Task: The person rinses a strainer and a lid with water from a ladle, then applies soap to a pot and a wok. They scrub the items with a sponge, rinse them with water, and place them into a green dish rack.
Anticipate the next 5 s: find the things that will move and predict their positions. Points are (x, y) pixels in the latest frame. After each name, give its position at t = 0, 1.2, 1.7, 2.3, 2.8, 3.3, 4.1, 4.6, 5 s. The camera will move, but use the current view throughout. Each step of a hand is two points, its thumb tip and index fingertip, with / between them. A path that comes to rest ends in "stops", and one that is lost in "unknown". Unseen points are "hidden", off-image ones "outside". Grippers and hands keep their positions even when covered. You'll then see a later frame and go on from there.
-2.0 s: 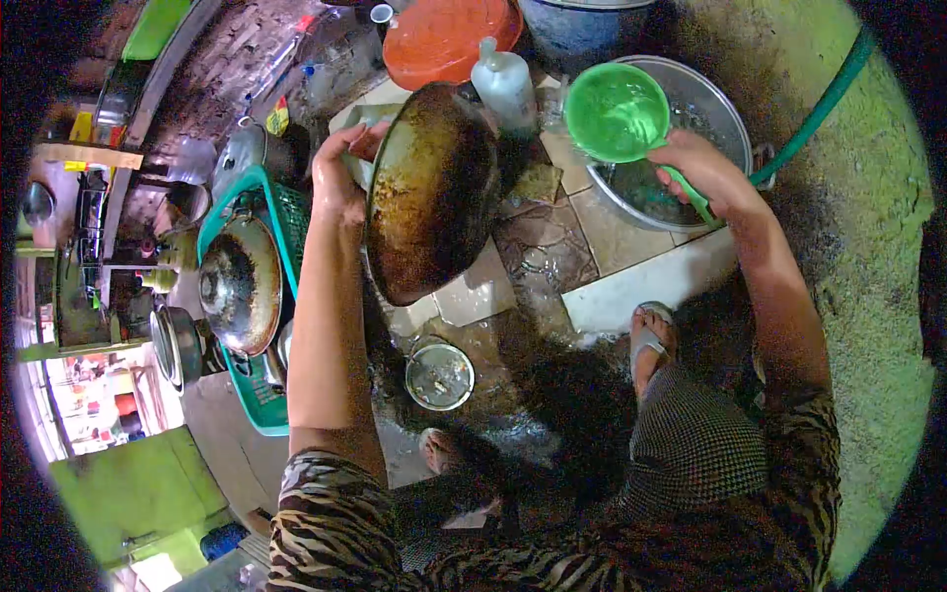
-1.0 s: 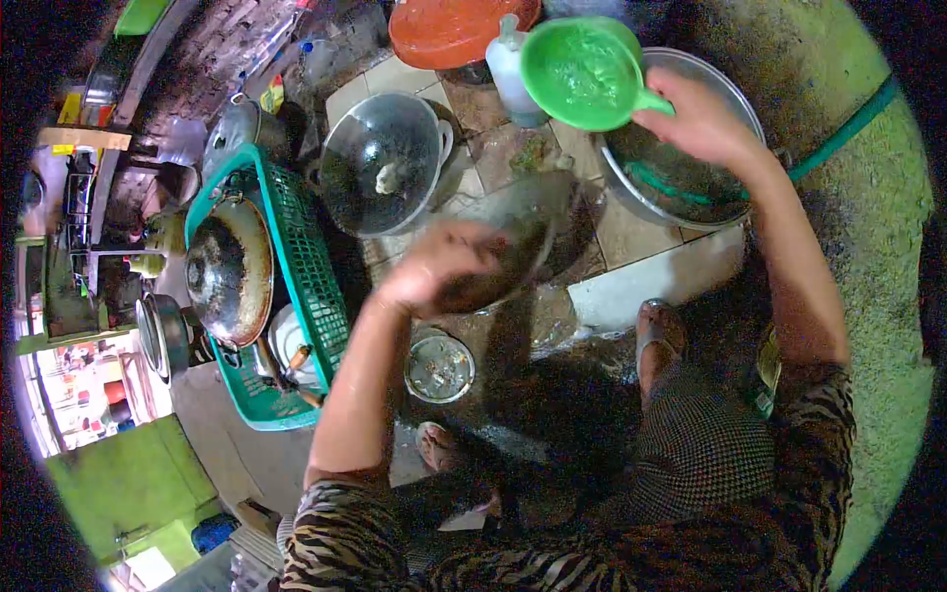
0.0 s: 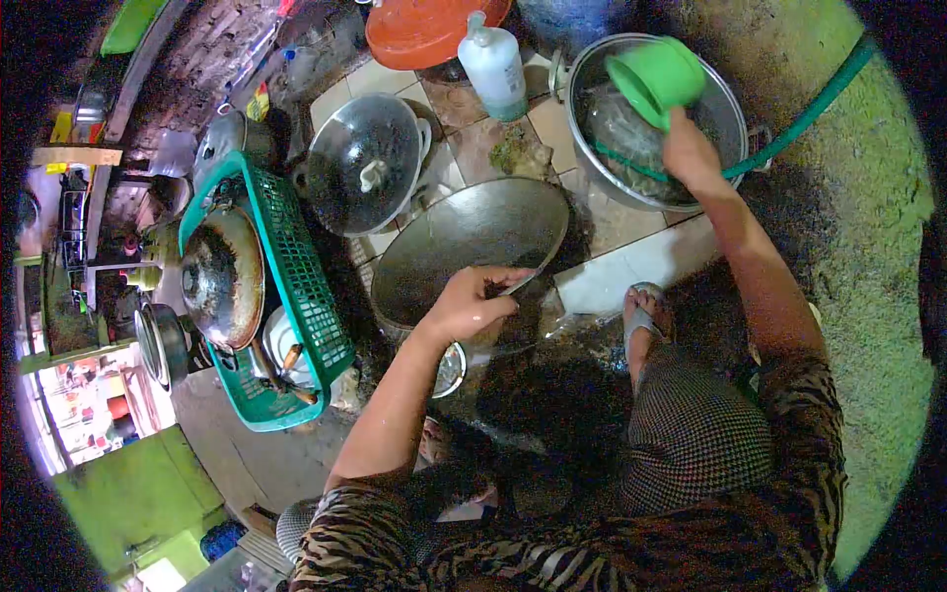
large wok with burnt brown underside: (471, 249) (392, 256) (256, 302) (212, 244) (222, 269) (222, 277) (236, 270) (225, 288) (234, 289)
green plastic water ladle: (656, 80) (630, 82) (654, 138) stops
left hand: (509, 306)/(525, 277) (218, 288)/(231, 263) (142, 422)/(148, 428) (177, 409)/(193, 377) (196, 401)/(221, 374) (197, 374)/(223, 351) (213, 358)/(225, 347) (199, 379)/(213, 360) (206, 368)/(225, 349)
right hand: (665, 135)/(670, 126) (646, 151)/(667, 135) (429, 306)/(424, 356) (248, 177)/(243, 180) (234, 215)/(232, 216) (248, 226)/(270, 209) (279, 267)/(307, 272) (254, 314)/(271, 273) (341, 312)/(336, 279)

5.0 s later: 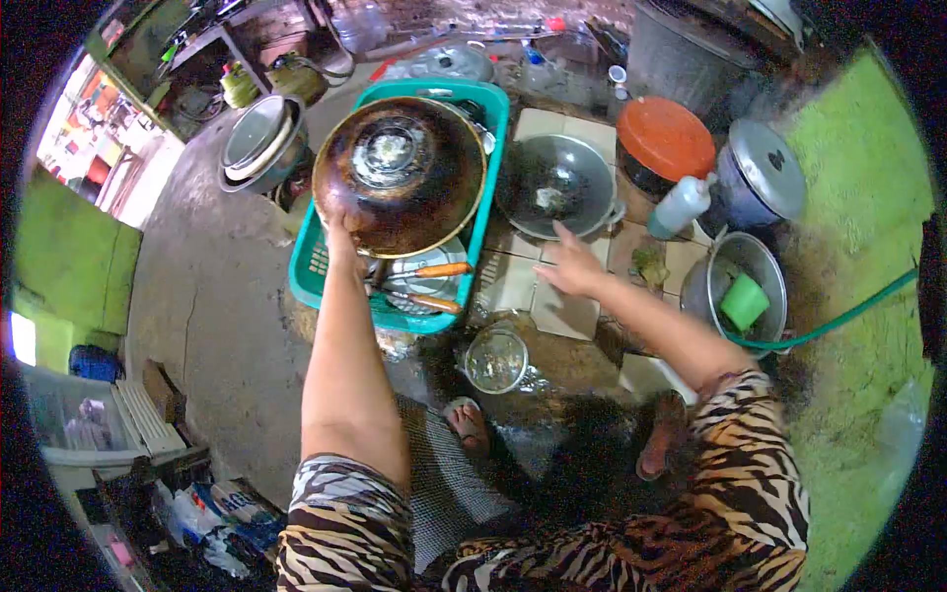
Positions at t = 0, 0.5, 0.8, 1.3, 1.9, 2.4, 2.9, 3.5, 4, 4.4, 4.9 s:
smaller gray two-handled wok: (556, 186) (556, 186) (548, 189) (600, 255) (666, 312) (647, 320) (678, 329) (653, 285) (638, 268) (583, 306) (574, 306)
green plastic water ladle: (743, 302) (743, 302) (743, 302) (744, 297) (737, 285) (694, 263) (753, 291) stops
yellow-green scouring sponge: (650, 265) (650, 265) (650, 265) (650, 265) (650, 265) (650, 265) (650, 265) (645, 263) (641, 261) (637, 260) (667, 334)
left hand: (336, 205)/(355, 209) (559, 243)/(545, 261) (531, 228)/(535, 235) (583, 310)/(589, 318) (653, 363)/(655, 369) (644, 361)/(648, 368) (640, 379)/(646, 384) (601, 314)/(591, 326) (588, 292)/(585, 301) (523, 314)/(520, 322) (511, 308)/(500, 303)
right hand: (541, 271)/(547, 246) (752, 300)/(758, 297) (766, 285)/(769, 284) (759, 303)/(766, 297) (732, 313)/(726, 311) (713, 288)/(705, 287) (739, 289)/(734, 296) (704, 162)/(705, 169) (703, 167)/(705, 167) (652, 256)/(653, 235) (684, 327)/(679, 323)

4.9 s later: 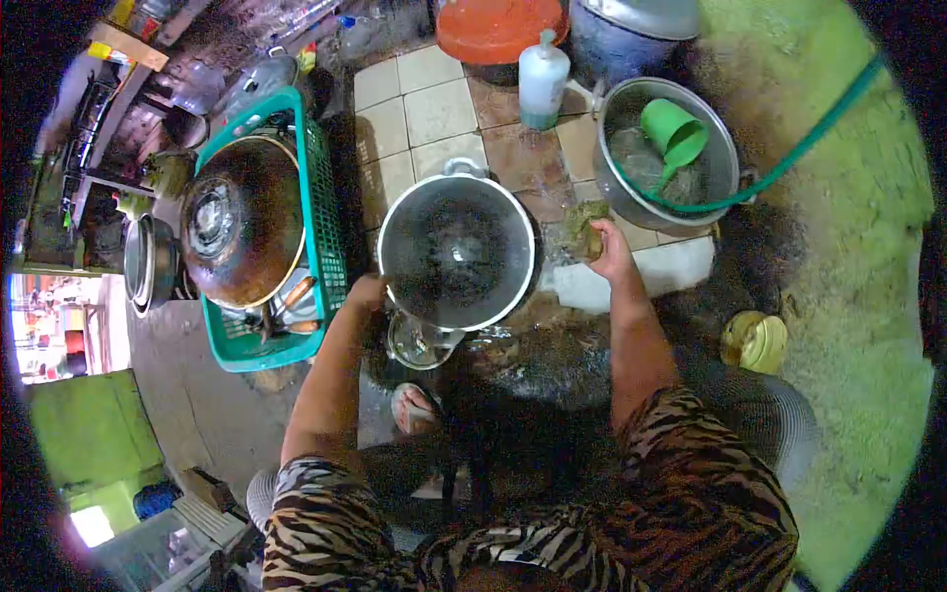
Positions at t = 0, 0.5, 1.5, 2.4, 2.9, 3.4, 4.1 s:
smaller gray two-handled wok: (457, 252) (452, 301) (490, 301) (495, 306) (490, 293) (461, 267) (473, 276)
yellow-green scouring sponge: (589, 231) (600, 271) (477, 329) (474, 254) (413, 307) (458, 256) (508, 300)
left hand: (394, 285)/(387, 283) (313, 351)/(317, 328) (433, 360)/(435, 359) (429, 360)/(434, 367) (426, 349)/(429, 354) (420, 346)/(422, 341) (427, 349)/(423, 332)
right hand: (594, 220)/(587, 218) (594, 238)/(591, 240) (481, 339)/(485, 333) (464, 273)/(472, 271) (418, 293)/(428, 285) (447, 270)/(461, 261) (505, 313)/(511, 309)

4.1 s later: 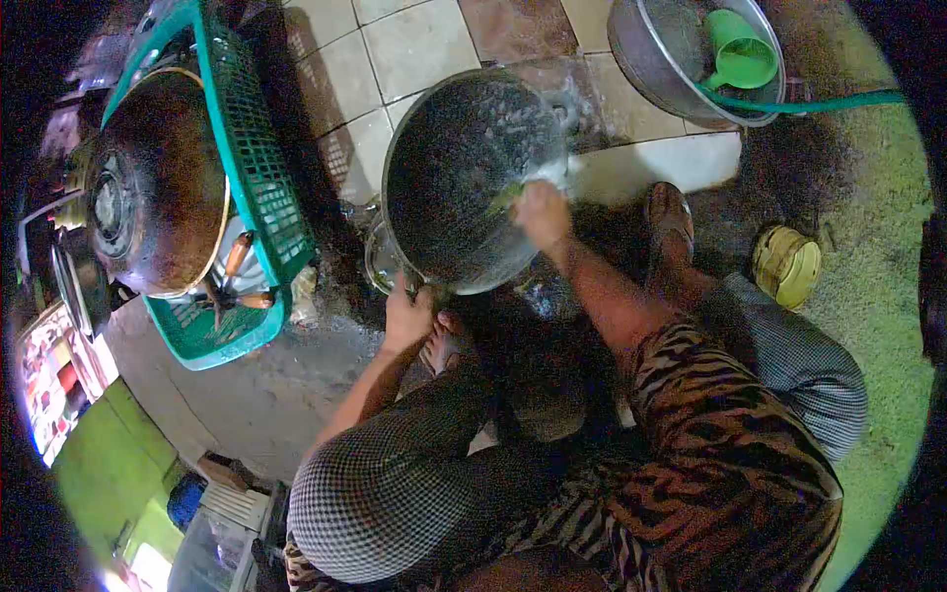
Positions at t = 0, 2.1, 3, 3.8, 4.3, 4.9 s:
smaller gray two-handled wok: (475, 181) (468, 159) (643, 367) (614, 392) (546, 383) (265, 5)
yellow-green scouring sponge: (512, 200) (449, 216) (778, 226) hidden hidden hidden
left hand: (422, 286)/(412, 262) (416, 257)/(405, 238) outside/(232, 214) outside/(372, 460) unknown
right hand: (510, 216)/(517, 210) (452, 217)/(463, 202) (745, 547)/(754, 480) unknown

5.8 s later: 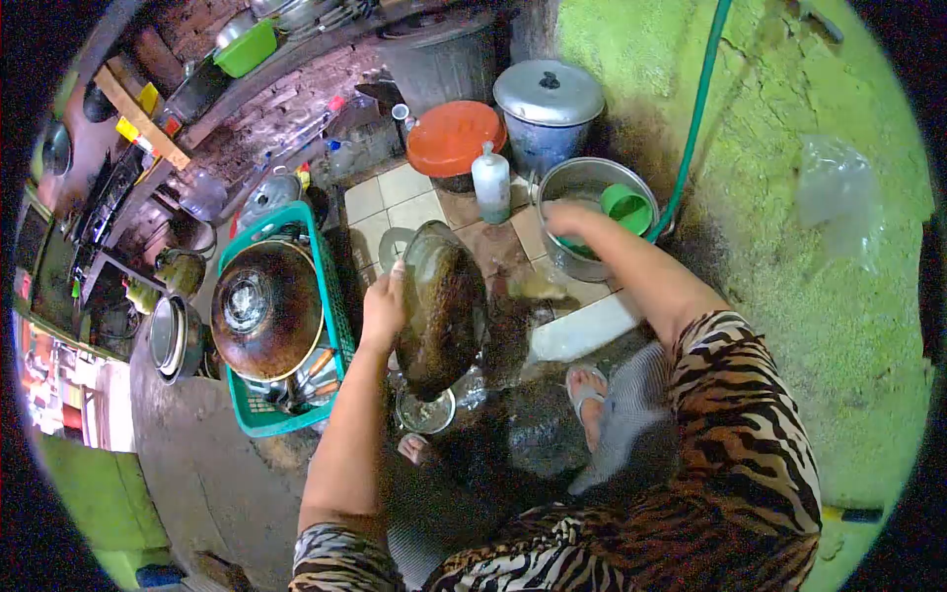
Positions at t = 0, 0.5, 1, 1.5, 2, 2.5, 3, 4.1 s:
smaller gray two-handled wok: (438, 311) (464, 299) (522, 270) (514, 275) (503, 260) (480, 259) (488, 283) (502, 280)
green plastic water ladle: (627, 209) (618, 221) (597, 220) (503, 159) (552, 160) (597, 229) (530, 215) (562, 177)
left hand: (402, 265)/(401, 283) (434, 269)/(431, 290) (485, 234)/(480, 256) (486, 218)/(475, 233) (477, 214)/(465, 231) (505, 276)/(495, 279) (542, 304)/(532, 289) (527, 318)/(531, 301)
right hand: (541, 222)/(547, 219) (629, 213)/(629, 216) (606, 232)/(605, 238) (505, 183)/(502, 183) (566, 172)/(552, 184) (606, 245)/(608, 249) (538, 238)/(531, 240) (572, 193)/(565, 196)

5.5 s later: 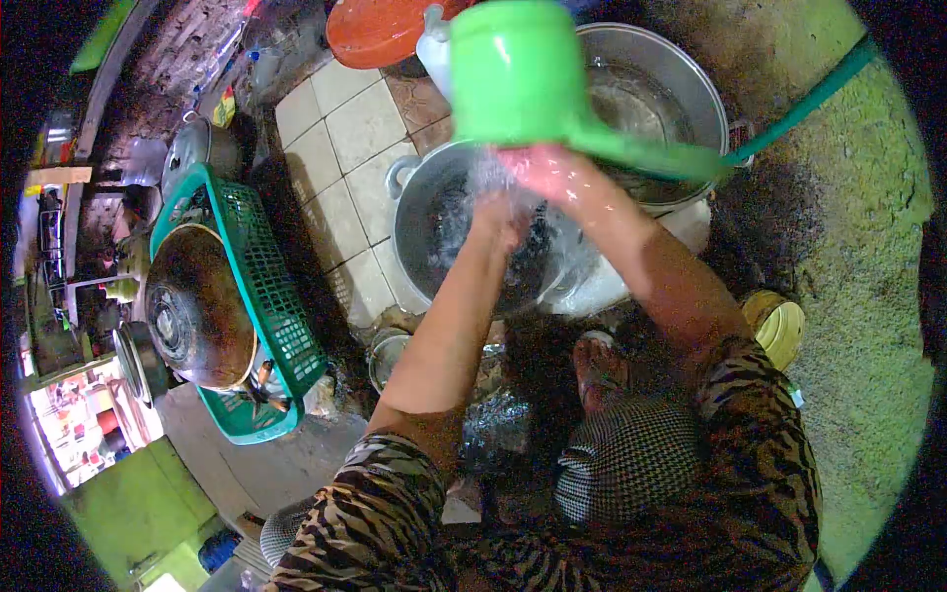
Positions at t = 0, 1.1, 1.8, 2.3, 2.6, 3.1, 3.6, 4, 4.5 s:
smaller gray two-handled wok: (476, 234) (491, 266) (498, 255) (494, 249) (492, 251) (452, 221) (406, 193) (419, 185) (414, 174)
green plastic water ladle: (518, 74) (633, 111) (633, 111) (633, 111) (633, 111) (633, 111) (633, 111) (663, 117) (598, 112)
left hand: (509, 173)/(516, 176) (516, 226)/(491, 200) (558, 304)/(545, 270) (572, 255)/(556, 230) (501, 283)/(475, 261) (478, 246)/(469, 243) (316, 152)/(356, 170) (353, 120)/(358, 164) (365, 96)/(355, 131)
right hand: (527, 109)/(511, 116) (570, 335)/(557, 326) (564, 294)/(555, 295) (567, 259)/(557, 266) (564, 254)/(554, 279) (585, 120)/(585, 146) (622, 109)/(615, 115) (597, 97)/(593, 102) (627, 153)/(632, 167)

